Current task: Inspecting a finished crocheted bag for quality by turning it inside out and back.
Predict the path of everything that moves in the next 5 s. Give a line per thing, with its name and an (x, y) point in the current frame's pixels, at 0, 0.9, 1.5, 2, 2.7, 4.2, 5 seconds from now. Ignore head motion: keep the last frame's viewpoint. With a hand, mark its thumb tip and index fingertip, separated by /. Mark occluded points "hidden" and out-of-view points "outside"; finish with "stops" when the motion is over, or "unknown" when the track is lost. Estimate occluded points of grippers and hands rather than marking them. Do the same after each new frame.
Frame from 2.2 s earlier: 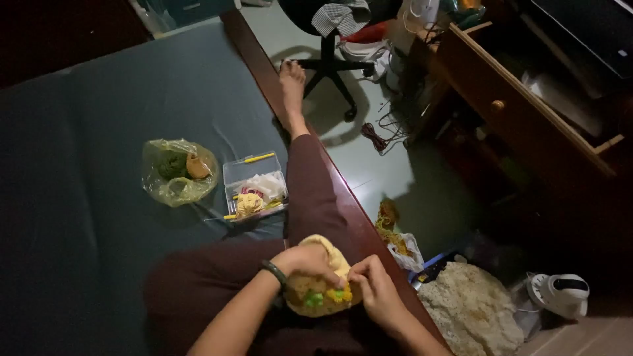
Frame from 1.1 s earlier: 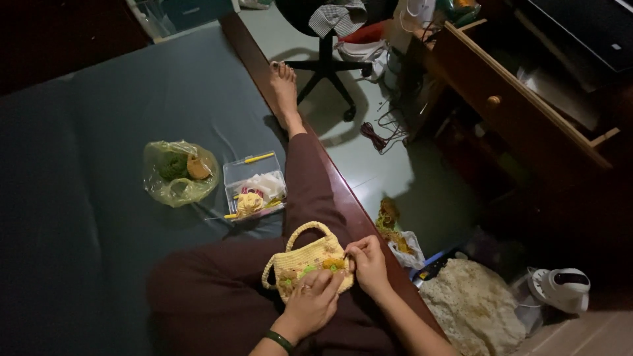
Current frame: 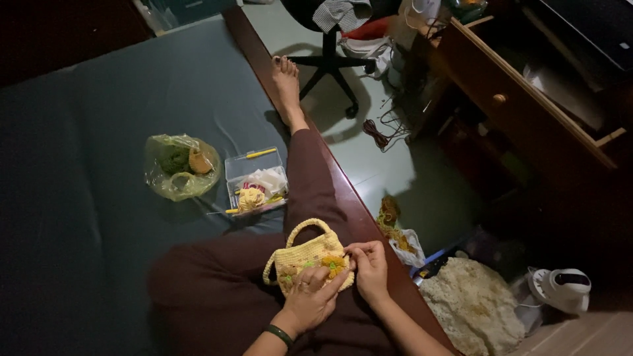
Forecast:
yellow crocheted bag with flower: (312, 263) (312, 263) (313, 264) (313, 266) (314, 269) (320, 269) (313, 288)
left hand: (334, 292)/(346, 273) (334, 292)/(346, 272) (349, 262)/(346, 258) (341, 254)/(335, 262) (339, 248)/(332, 258) (322, 258)/(316, 242) (325, 288)/(330, 276)
right hand: (357, 247)/(356, 250) (355, 244)/(358, 250) (356, 256)/(363, 259) (354, 252)/(359, 255) (353, 248)/(355, 251) (356, 259)/(352, 251) (355, 286)/(353, 267)

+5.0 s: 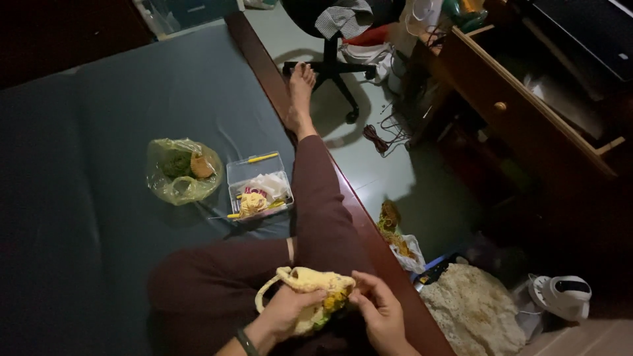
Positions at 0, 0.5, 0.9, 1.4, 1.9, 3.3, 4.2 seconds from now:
yellow crocheted bag with flower: (315, 294) (311, 295) (311, 294) (308, 293) (305, 284) stops
left hand: (327, 294)/(331, 282) (323, 288)/(319, 274) (323, 285)/(324, 276) (319, 285)/(317, 277) (316, 284)/(311, 273) (332, 289)/(322, 269) (326, 280)/(322, 265)
right hand: (356, 292)/(354, 273) (351, 296)/(344, 281) (364, 293)/(343, 280) (358, 287)/(339, 278) (355, 301)/(337, 284) (354, 296)/(339, 279) (357, 281)/(339, 271)

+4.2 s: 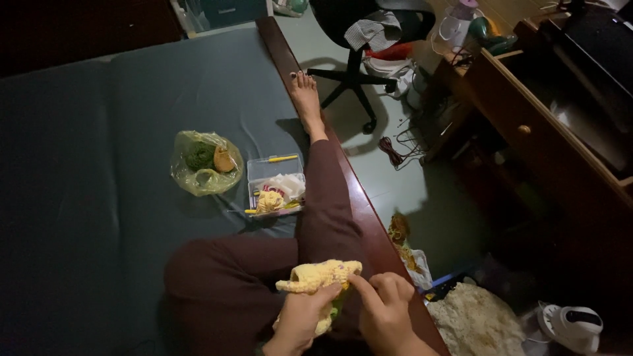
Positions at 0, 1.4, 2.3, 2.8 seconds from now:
left hand: (339, 284)/(334, 269) (339, 318)/(332, 296) (334, 316)/(339, 290) (334, 307)/(336, 289)
right hand: (370, 287)/(352, 276) (351, 301)/(345, 297) (343, 304)/(343, 308) (344, 311)/(351, 299)

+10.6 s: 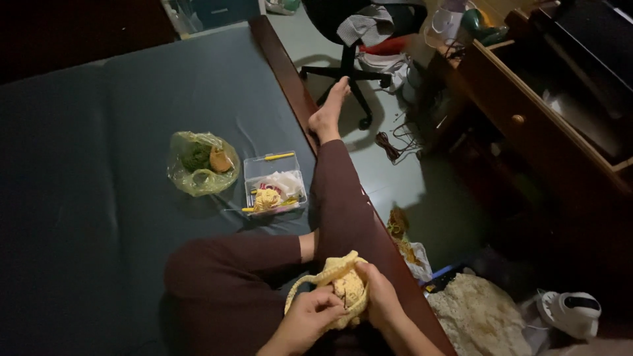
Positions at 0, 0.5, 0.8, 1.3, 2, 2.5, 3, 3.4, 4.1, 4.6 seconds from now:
yellow crocheted bag with flower: (342, 290) (344, 293) (341, 297) (339, 298) (343, 299) (341, 297) (337, 292) (334, 300) (335, 312) (334, 305)
left hand: (344, 307)/(341, 317) (355, 282)/(353, 288) (346, 281)/(349, 283) (339, 284)/(346, 286) (327, 273)/(360, 280) (335, 284)/(329, 263) (332, 261)/(327, 266) (330, 298)/(329, 262) (334, 319)/(323, 294) (331, 313)/(310, 288)
right hand: (359, 265)/(350, 273) (369, 288)/(385, 274) (354, 300)/(350, 294) (343, 307)/(340, 296) (352, 291)/(350, 283) (360, 275)/(361, 287) (359, 283)/(358, 296) (352, 292)/(354, 298) (354, 322)/(351, 316) (352, 337)/(345, 321)

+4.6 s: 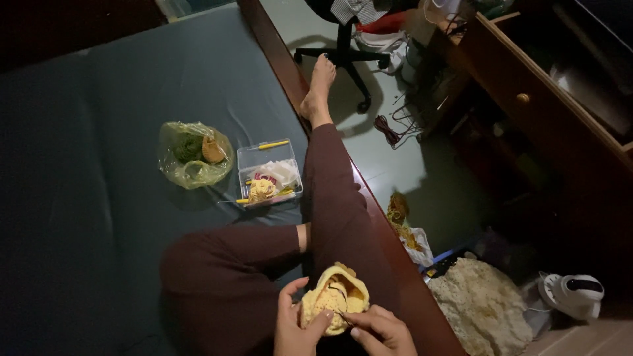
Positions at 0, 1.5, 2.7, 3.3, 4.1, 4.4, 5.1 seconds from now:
left hand: (330, 308)/(309, 282) (332, 308)/(314, 277) (326, 307)/(320, 284) (328, 306)/(322, 283) stops
right hand: (352, 331)/(345, 314) (347, 318)/(341, 315) stops

